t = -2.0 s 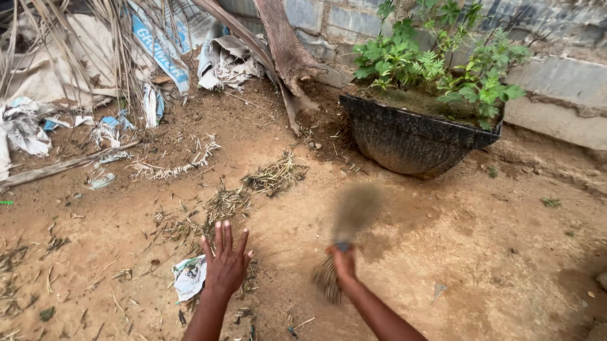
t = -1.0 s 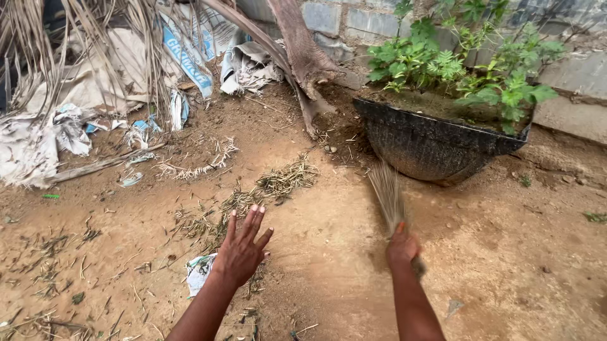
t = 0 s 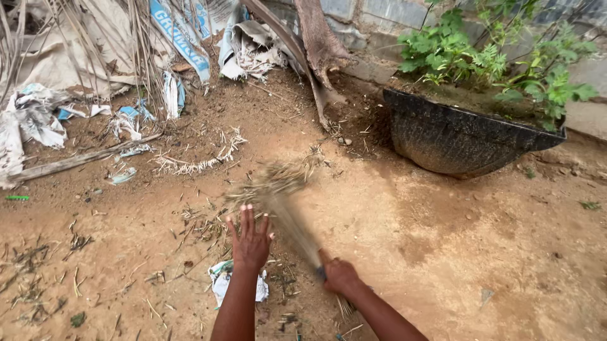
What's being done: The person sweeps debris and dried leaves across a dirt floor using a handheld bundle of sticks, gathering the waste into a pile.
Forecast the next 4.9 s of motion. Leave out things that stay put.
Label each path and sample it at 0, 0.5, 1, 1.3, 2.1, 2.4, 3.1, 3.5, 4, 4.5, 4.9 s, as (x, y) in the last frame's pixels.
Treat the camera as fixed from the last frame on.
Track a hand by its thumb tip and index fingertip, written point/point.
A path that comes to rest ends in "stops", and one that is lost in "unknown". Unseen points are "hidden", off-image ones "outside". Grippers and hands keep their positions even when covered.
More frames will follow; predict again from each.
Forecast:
stick bundle broom: (305, 246) (381, 222) (319, 229) (391, 221) (414, 197) (365, 213) (367, 199) (327, 235) (332, 210) (319, 214) (355, 190)
pile of dried leaves and twigs: (254, 194) (219, 218) stops
left hand: (272, 236)/(267, 215) (253, 226)/(245, 205) (264, 229)/(263, 198) (316, 217)/(310, 192) (261, 224)/(252, 219) (280, 228)/(270, 217) (271, 232)/(262, 219) (268, 230)/(258, 220) (255, 233)/(247, 224) (260, 236)/(251, 228) (267, 233)/(257, 223)
right hand: (331, 280)/(324, 250) (380, 252)/(392, 227) (343, 265)/(335, 231) (395, 251)/(410, 222) (421, 223)/(423, 200) (389, 237)/(384, 212) (388, 227)/(383, 202) (363, 259)/(349, 230) (360, 233)/(351, 208) (318, 236)/(325, 217) (345, 211)/(355, 202)

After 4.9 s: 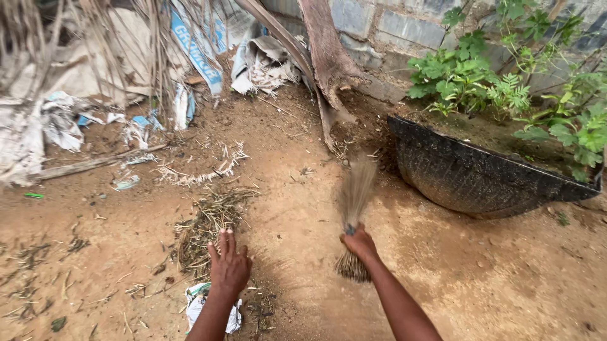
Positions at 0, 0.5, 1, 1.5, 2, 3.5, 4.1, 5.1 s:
stick bundle broom: (353, 218) (300, 222) (303, 270) (333, 245) (342, 224) (367, 166) (356, 186) (350, 204)
left hand: (250, 258)/(242, 246) (254, 235)/(253, 216) (255, 240)/(254, 220) (262, 227)/(271, 204) (253, 230)/(258, 203) (282, 244)/(290, 218) (273, 238)/(283, 210) (270, 234)/(276, 209)
right hand: (339, 240)/(353, 230) (294, 243)/(307, 227) (314, 303)/(321, 267) (331, 267)/(344, 251) (328, 241)/(346, 230) (367, 192)/(382, 170) (365, 215)/(371, 205) (349, 223)/(358, 209)

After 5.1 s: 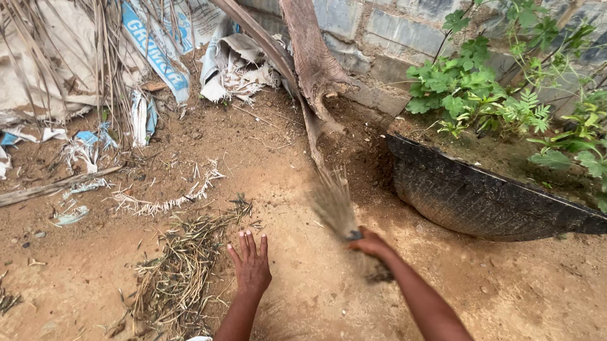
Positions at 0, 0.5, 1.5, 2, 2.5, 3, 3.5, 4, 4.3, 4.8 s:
stick bundle broom: (346, 224) (344, 237) (375, 205) (389, 205) (352, 203) (380, 202) (358, 204) (342, 205) (369, 201) (358, 204)
left hand: (257, 266)/(262, 234) (263, 266)/(266, 238) (266, 262)/(272, 233) (249, 258)/(261, 227) (239, 260)/(243, 229) (247, 261)/(252, 230) (243, 245)/(261, 212) (279, 224)/(293, 195) (272, 229)/(288, 204) (270, 218)/(283, 198)
right hand: (346, 247)/(354, 229) (350, 258)/(361, 236) (369, 226)/(382, 224) (392, 223)/(416, 207) (350, 226)/(361, 220) (370, 218)/(380, 217) (350, 216)/(355, 221) (338, 219)/(347, 216) (364, 214)/(391, 202) (354, 217)/(370, 205)

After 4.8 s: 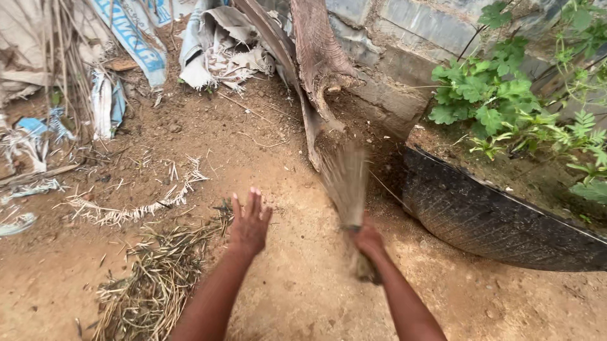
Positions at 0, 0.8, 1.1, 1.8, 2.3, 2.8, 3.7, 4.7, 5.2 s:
stick bundle broom: (352, 210) (385, 220) (375, 241) (338, 269) (352, 270) (397, 268) (355, 257) (363, 206) (360, 198)
left hand: (255, 228)/(271, 204) (273, 244)/(290, 222) (284, 243)/(296, 222) (241, 232)/(252, 206) (260, 236)/(267, 210) (265, 235)/(273, 209) (252, 228)/(259, 196) (236, 246)/(245, 218) (237, 249)/(246, 221)
right hand: (348, 225)/(364, 212) (385, 247)/(404, 224) (368, 261)/(386, 239) (349, 297)/(356, 264) (362, 306)/(372, 268) (406, 315)/(420, 285) (393, 300)/(378, 267) (358, 217)/(368, 210) (354, 211)/(364, 204)

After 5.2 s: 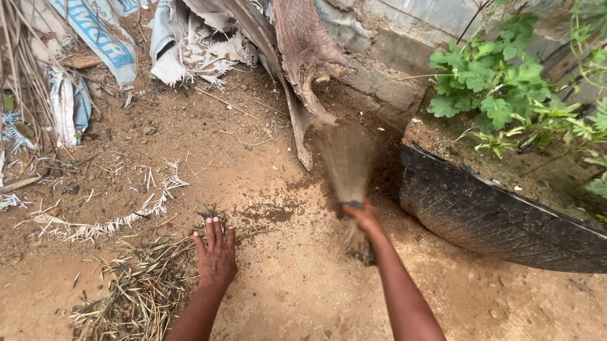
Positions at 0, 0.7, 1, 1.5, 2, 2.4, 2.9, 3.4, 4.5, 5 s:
stick bundle broom: (351, 194) (357, 200) (365, 211) (377, 221) (349, 265) (379, 226) (380, 245) (346, 254) (354, 206) (364, 199)
left hand: (220, 257)/(230, 226) (226, 257)/(235, 224) (226, 254)/(235, 224) (231, 258)/(243, 226) (214, 262)/(222, 228) (214, 262)/(225, 229) (201, 264)/(214, 229) (207, 261)/(223, 228) (195, 274)/(204, 241) (205, 271)/(217, 240)
right hand: (345, 208)/(356, 200) (351, 213)/(367, 207) (358, 234)/(371, 220) (378, 243)/(388, 242) (357, 293)/(369, 270) (375, 245)/(380, 235) (383, 263)/(398, 248) (343, 272)/(359, 254) (344, 215)/(341, 226) (358, 205)/(368, 209)

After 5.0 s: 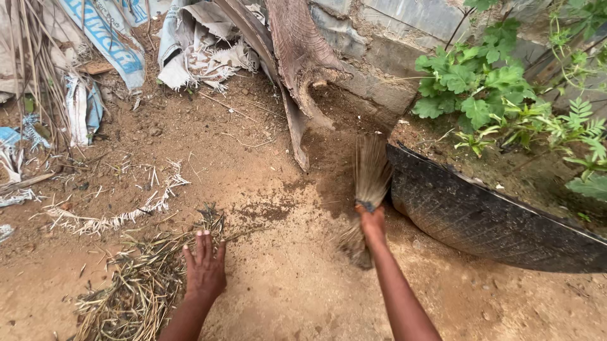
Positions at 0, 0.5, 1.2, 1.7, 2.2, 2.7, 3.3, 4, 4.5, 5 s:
stick bundle broom: (367, 199) (369, 198) (377, 238) (397, 263) (388, 275) (331, 284) (330, 258) (309, 243) (296, 227) (295, 234)
left hand: (210, 268)/(221, 238) (231, 266)/(247, 237) (245, 260)/(254, 230) (248, 254)/(258, 226) (226, 255)/(240, 226) (236, 255)/(249, 223) (249, 247)/(263, 211) (231, 253)/(246, 213) (183, 296)/(194, 255) (131, 314)/(132, 275)
right hand: (361, 204)/(371, 208) (359, 205)/(374, 206) (373, 265)/(397, 236) (396, 282)/(409, 273) (399, 303)/(411, 276) (340, 307)/(348, 276) (336, 284)/(346, 257) (299, 257)/(317, 241) (292, 248)/(304, 228) (296, 256)/(315, 233)

